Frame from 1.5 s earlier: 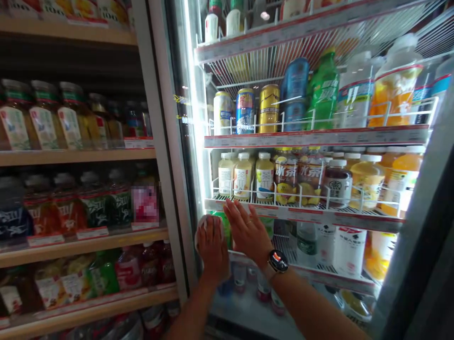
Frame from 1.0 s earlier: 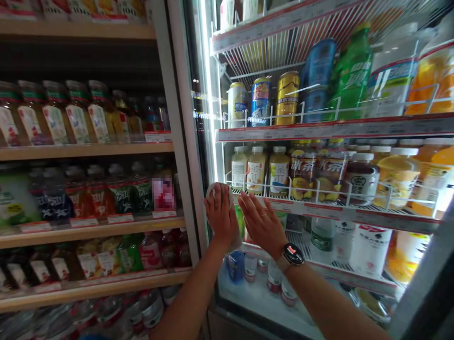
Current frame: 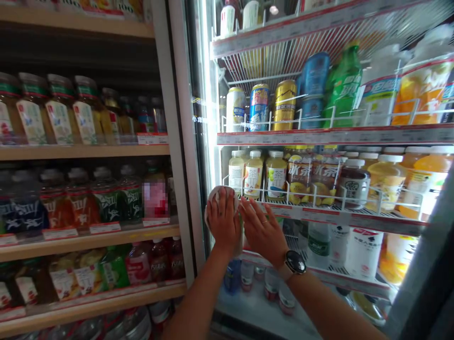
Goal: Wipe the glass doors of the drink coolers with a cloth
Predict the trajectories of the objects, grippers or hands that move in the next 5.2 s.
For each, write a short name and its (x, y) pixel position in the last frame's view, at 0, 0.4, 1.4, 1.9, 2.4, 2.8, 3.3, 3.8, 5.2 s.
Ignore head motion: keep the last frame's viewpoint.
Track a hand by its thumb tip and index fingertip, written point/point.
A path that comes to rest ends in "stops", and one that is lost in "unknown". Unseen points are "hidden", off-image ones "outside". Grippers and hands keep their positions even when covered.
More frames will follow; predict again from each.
small pale cleaning cloth: (221, 203) (227, 253) (261, 209) (255, 204) (249, 234) (245, 207) (243, 209) (242, 252) (241, 210)
left hand: (234, 209)/(230, 191) (235, 258)/(240, 244) (267, 213)/(249, 194) (233, 216)/(222, 195) (231, 219)/(224, 201) stops
right hand: (247, 224)/(237, 206) (246, 223)/(237, 206) (285, 228)/(285, 203) (247, 221)/(244, 197) (268, 240)/(246, 229) (257, 221)/(236, 210) (256, 220)/(234, 211) (258, 261)/(238, 251) (254, 224)/(234, 211)

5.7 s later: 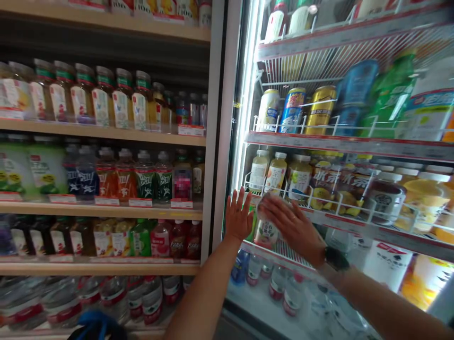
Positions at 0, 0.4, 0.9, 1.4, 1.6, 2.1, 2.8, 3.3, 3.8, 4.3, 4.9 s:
small pale cleaning cloth: (268, 206) (261, 217) (274, 189) (259, 239) (259, 240) (260, 207) (269, 191) (260, 236) (269, 192) (263, 229) (265, 223)
right hand: (279, 220)/(262, 208) (269, 230)/(255, 215) (281, 205)/(267, 188) (271, 254)/(255, 239) (273, 250)/(255, 239) (268, 223)/(255, 207) (270, 207)/(262, 190) (273, 249)/(257, 235) (276, 209)/(263, 191) (274, 242)/(258, 228) (274, 239)/(260, 223)

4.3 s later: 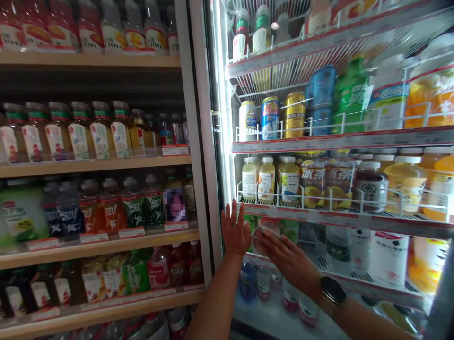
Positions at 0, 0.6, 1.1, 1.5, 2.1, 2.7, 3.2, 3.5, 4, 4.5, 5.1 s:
small pale cleaning cloth: (262, 240) (263, 233) (268, 188) (264, 240) (264, 206) (264, 196) (262, 238) (262, 212) (259, 226) (265, 204) (261, 243)
right hand: (276, 252)/(257, 240) (275, 249)/(258, 234) (275, 207)/(260, 189) (276, 255)/(257, 240) (273, 224)/(257, 207) (273, 214)/(256, 198) (274, 254)/(256, 238) (273, 227)/(256, 212) (265, 243)/(253, 226) (271, 219)/(257, 203) (270, 257)/(253, 243)

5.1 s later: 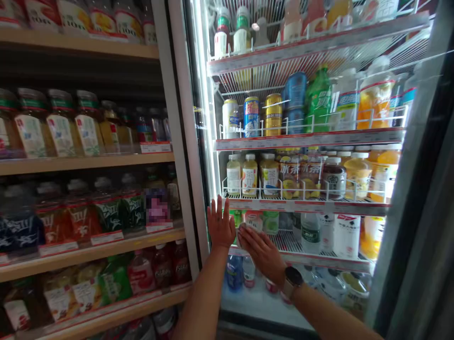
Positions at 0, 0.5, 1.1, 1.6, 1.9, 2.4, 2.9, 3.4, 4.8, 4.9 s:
small pale cleaning cloth: (245, 235) (245, 197) (245, 221) (244, 221) (244, 222) (244, 221) (244, 221) (244, 221) (242, 232) (238, 197)
left hand: (231, 216)/(227, 201) (231, 216)/(227, 201) (199, 232)/(202, 215) (145, 216)/(153, 203) (190, 215)/(195, 198) (229, 220)/(228, 203) (147, 224)/(157, 210) (166, 211)/(171, 195) (230, 216)/(227, 201) (230, 217)/(228, 201)
right hand: (253, 248)/(237, 236) (251, 211)/(239, 195) (250, 234)/(239, 220) (251, 235)/(239, 220) (250, 235)/(239, 220) (250, 235)/(239, 221) (250, 236)/(239, 222) (250, 236)/(239, 222) (250, 241)/(235, 229) (245, 210)/(232, 196)

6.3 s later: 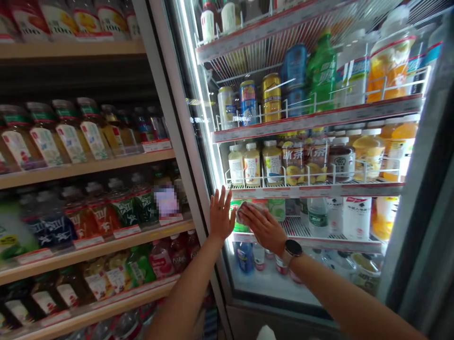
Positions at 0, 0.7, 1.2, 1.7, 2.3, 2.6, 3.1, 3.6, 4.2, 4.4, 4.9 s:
small pale cleaning cloth: (245, 213) (244, 214) (250, 218) (250, 180) (259, 230) (250, 177) (258, 226) (253, 182) (258, 203) (275, 164) (281, 229)
left hand: (233, 209)/(230, 193) (150, 203)/(154, 189) (241, 203)/(241, 187) (241, 203)/(241, 189) (240, 203)/(240, 188) (240, 203)/(240, 188) (239, 207)/(239, 193) stops
right hand: (254, 226)/(240, 215) (254, 227)/(240, 216) (255, 231)/(243, 220) (258, 193)/(244, 181) (267, 239)/(251, 231) (253, 191)/(243, 176) (265, 234)/(252, 224) (259, 197)/(247, 181) (267, 213)/(252, 202) (275, 181)/(267, 162) (294, 238)/(276, 231)

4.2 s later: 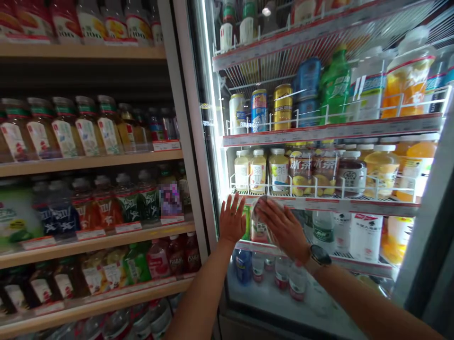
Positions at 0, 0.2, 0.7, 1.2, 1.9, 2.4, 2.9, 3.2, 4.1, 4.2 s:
small pale cleaning cloth: (262, 211) (283, 173) (283, 240) (286, 188) (263, 193) (247, 194) (230, 208) (229, 200) (229, 192) (227, 189)
left hand: (242, 214)/(243, 199) (242, 214)/(243, 199) (242, 213)/(244, 198) (242, 212)/(243, 198) (242, 214)/(244, 199) (240, 221)/(239, 203) (246, 217)/(232, 198) (252, 208)/(238, 190) (244, 199)/(242, 183) (240, 194)/(237, 178)
right hand: (271, 221)/(256, 208) (281, 189)/(275, 169) (297, 251)/(278, 242) (290, 204)/(282, 187) (270, 209)/(256, 195) (254, 210)/(242, 193) (257, 209)/(239, 191) (267, 206)/(255, 190) stops

